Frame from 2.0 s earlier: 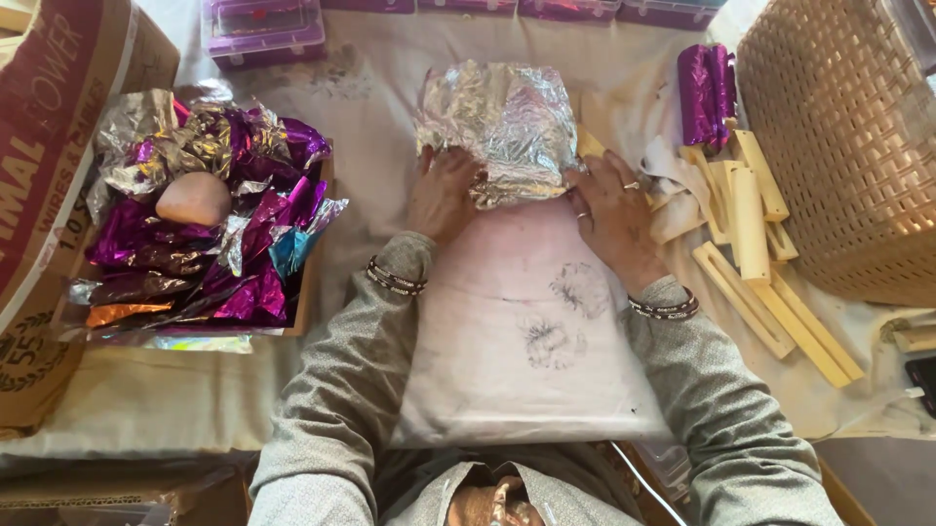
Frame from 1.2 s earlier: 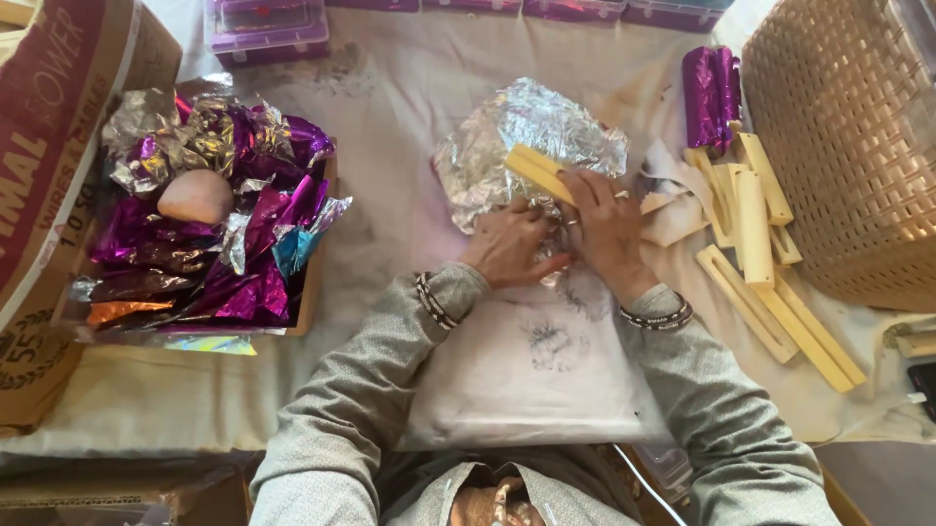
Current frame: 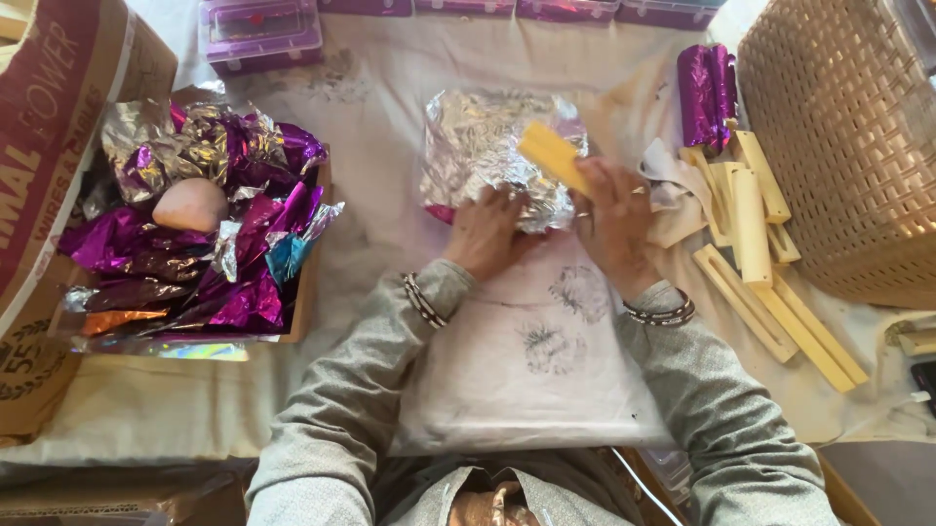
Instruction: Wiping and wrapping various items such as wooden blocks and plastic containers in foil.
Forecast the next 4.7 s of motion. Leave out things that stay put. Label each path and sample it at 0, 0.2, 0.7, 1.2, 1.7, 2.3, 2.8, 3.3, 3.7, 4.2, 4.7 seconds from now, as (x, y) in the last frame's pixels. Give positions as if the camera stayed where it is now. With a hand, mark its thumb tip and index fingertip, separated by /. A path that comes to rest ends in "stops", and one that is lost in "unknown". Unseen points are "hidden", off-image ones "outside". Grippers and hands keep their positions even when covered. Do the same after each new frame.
pink and silver foil sheet: (502, 155) (510, 157) (521, 161) (531, 152) (523, 163) (546, 144) (533, 133) (527, 146) stops
pale wooden block: (559, 158) (554, 177) (602, 140) (534, 179) (567, 172) (525, 198) (533, 192) (535, 200) stops
left hand: (537, 239)/(521, 194) (549, 252)/(539, 231) (519, 238)/(518, 218) (540, 255)/(549, 223) (523, 232)/(516, 225) (493, 214)/(494, 174) (506, 225)/(504, 223) (499, 203)/(500, 192) (507, 222)/(500, 200) (503, 218)/(502, 210) (498, 224)/(500, 213)
right hand: (574, 192)/(579, 161) (574, 207)/(568, 174) (608, 176)/(625, 148) (555, 207)/(554, 178) (582, 199)/(584, 168) (553, 225)/(546, 191) (554, 211)/(549, 187) (542, 234)/(545, 192) (573, 205)/(564, 191) (563, 211)/(550, 186) (565, 221)/(556, 184)

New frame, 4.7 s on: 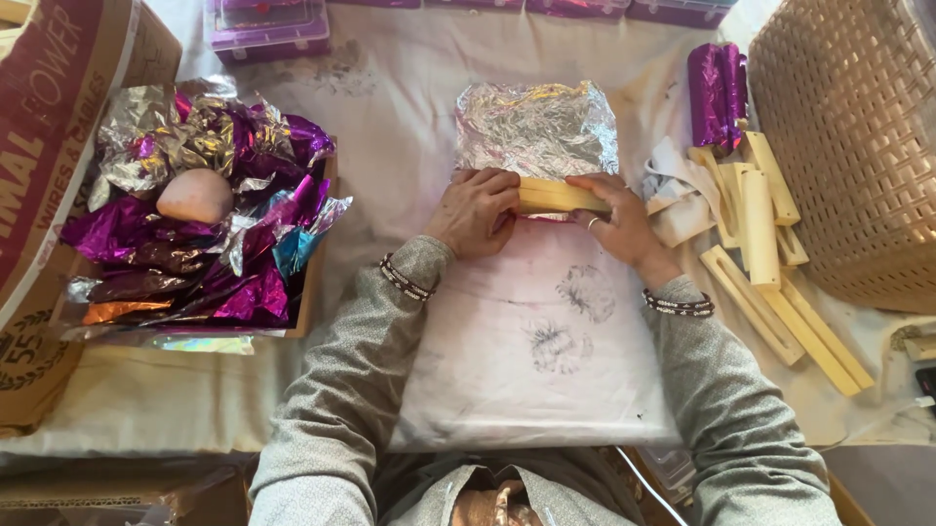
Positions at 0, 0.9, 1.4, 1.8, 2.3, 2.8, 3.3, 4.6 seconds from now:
pink and silver foil sheet: (537, 143) (534, 149) (529, 163) (533, 159) (532, 158) (535, 165) (536, 183) (541, 197)
left hand: (508, 219)/(511, 208) (506, 192)/(504, 185) (500, 179)/(502, 159) (508, 190)/(513, 189) (514, 210)/(511, 171) (504, 196)/(509, 170) (501, 185)/(497, 187) (510, 194)/(516, 183)
right hand: (575, 218)/(568, 181) (581, 203)/(573, 184) (584, 190)/(581, 182) (630, 173)/(632, 154) (570, 201)/(568, 170) (575, 204)/(574, 174) (581, 192)/(580, 185) (577, 201)/(570, 187)

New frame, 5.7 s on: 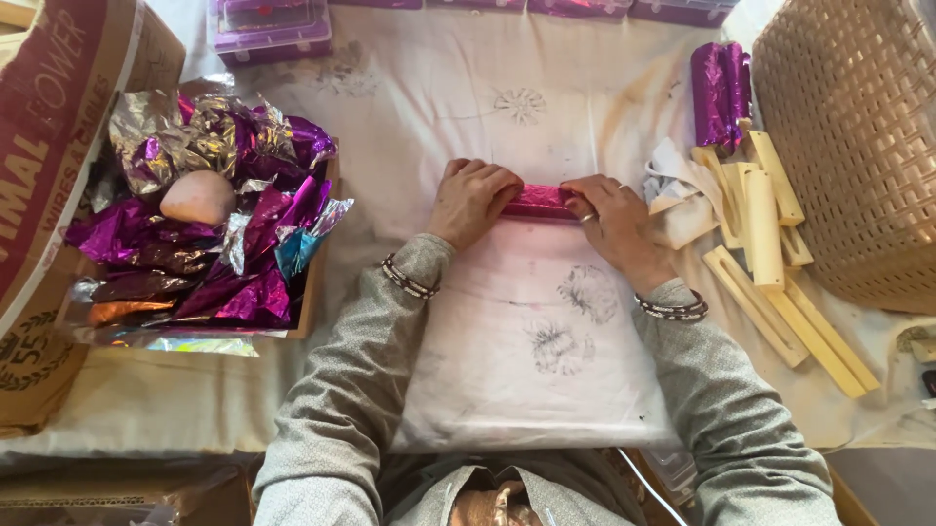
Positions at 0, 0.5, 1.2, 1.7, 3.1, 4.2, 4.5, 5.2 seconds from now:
pink and silver foil sheet: (540, 202) (538, 200) (526, 169) (499, 168) (492, 178) (484, 181) (527, 150) (498, 165)
left hand: (514, 191)/(513, 187) (491, 167)/(501, 155) (538, 200)/(540, 172) (512, 165)/(512, 149) outside (682, 486)/(714, 471) (549, 197)/(549, 193) (528, 195)/(524, 172)
right hand: (569, 203)/(565, 188) (570, 208)/(569, 190) (570, 199)/(555, 186) (534, 228)/(536, 184) (538, 224)/(531, 192) (532, 226)/(526, 196) (560, 201)/(553, 179) (544, 223)/(552, 183)

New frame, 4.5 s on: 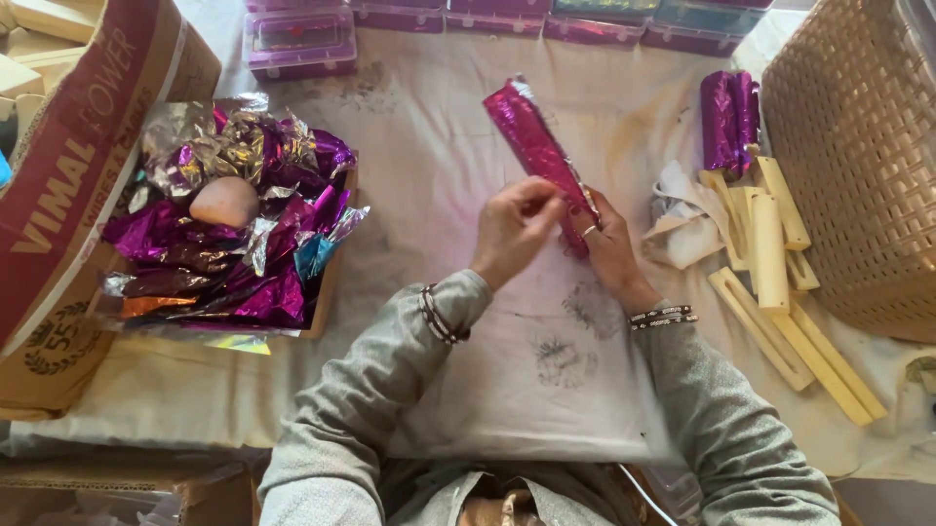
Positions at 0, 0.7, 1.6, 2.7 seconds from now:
pink and silver foil sheet: (543, 161) (514, 175) (692, 77) (744, 92)
left hand: (562, 207)/(562, 203) (542, 204)/(539, 182) (560, 232)/(554, 187) (558, 228)/(556, 200)
right hand: (573, 211)/(567, 190) (557, 232)/(566, 193) (695, 142)/(726, 112) (678, 161)/(699, 140)

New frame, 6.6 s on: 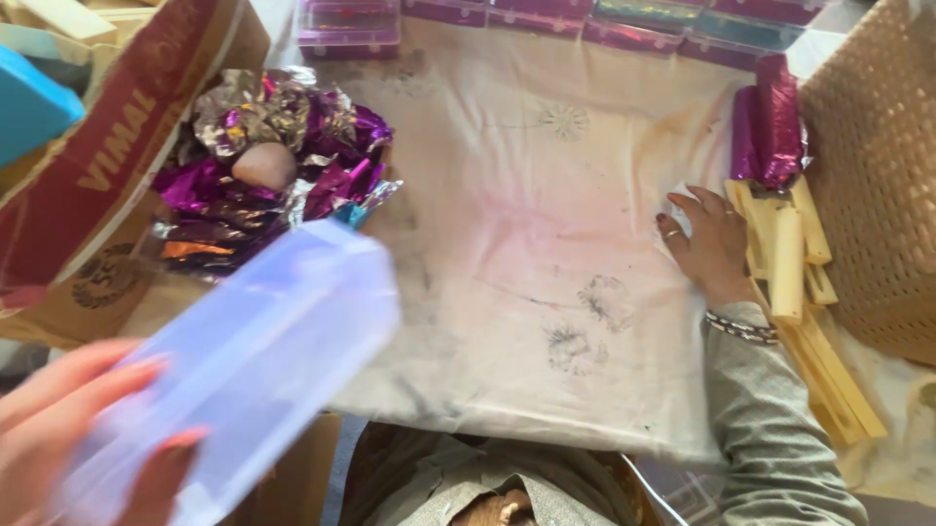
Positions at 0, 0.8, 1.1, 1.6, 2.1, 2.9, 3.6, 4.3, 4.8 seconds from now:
white wiping cloth: (676, 219) (687, 217) (690, 213) (523, 206) (633, 171) (628, 153) (661, 189) (662, 197) (659, 202)
clear plastic container: (241, 377) (591, 185) (593, 186) (597, 196) (588, 191) (591, 183) (588, 197) (599, 217) (598, 211)
left hand: (241, 394)/(196, 334) (560, 189)/(529, 145) (564, 193)/(538, 151) (542, 186)/(549, 157) (569, 200)/(547, 151) (576, 212)/(560, 153) (557, 182)/(548, 148) (555, 189)/(554, 157) (552, 188)/(549, 159)
right hand: (664, 223)/(672, 200) (676, 225)/(681, 205) (682, 223)/(684, 203) (529, 209)/(526, 178) (632, 166)/(644, 141) (619, 167)/(629, 141) (667, 182)/(672, 164) (683, 176)/(657, 155) (669, 179)/(653, 157)

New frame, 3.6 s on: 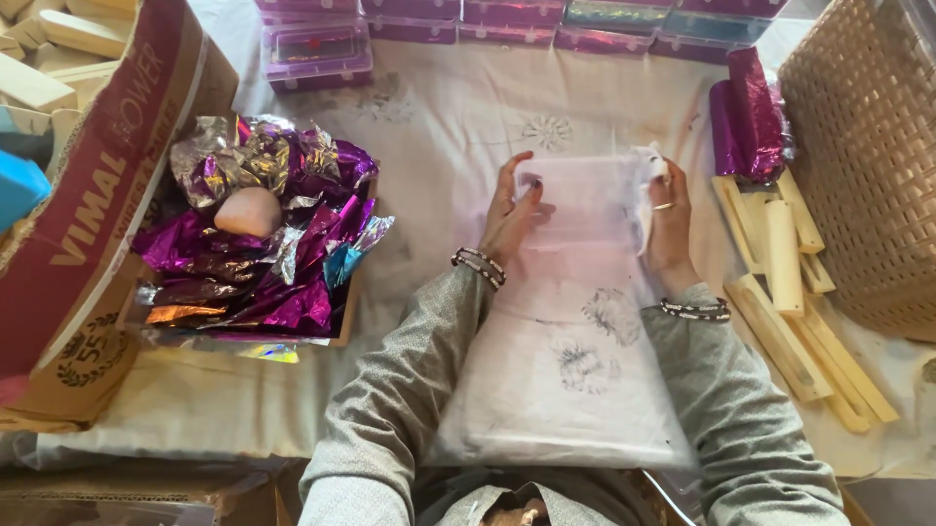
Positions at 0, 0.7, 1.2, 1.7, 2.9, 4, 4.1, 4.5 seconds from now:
white wiping cloth: (648, 187) (650, 196) (648, 201) (616, 219) (659, 207) (654, 162) (670, 167) (629, 211)
clear plastic container: (576, 202) (590, 221) (588, 216) (553, 171) (600, 158) (587, 208) (595, 208) (563, 169)
left hand: (544, 189)/(531, 155) (542, 197)/(539, 164) (540, 196)/(534, 166) (503, 179)/(484, 161) (515, 179)/(496, 154) (567, 229)/(545, 166) (568, 230)/(550, 168) (528, 196)/(492, 152)
right hand: (654, 180)/(657, 161) (670, 174)/(642, 153) (657, 177)/(637, 156) (647, 182)/(624, 161) (666, 180)/(665, 156) (632, 189)/(643, 154) (658, 174)/(663, 152) (654, 177)/(637, 165)

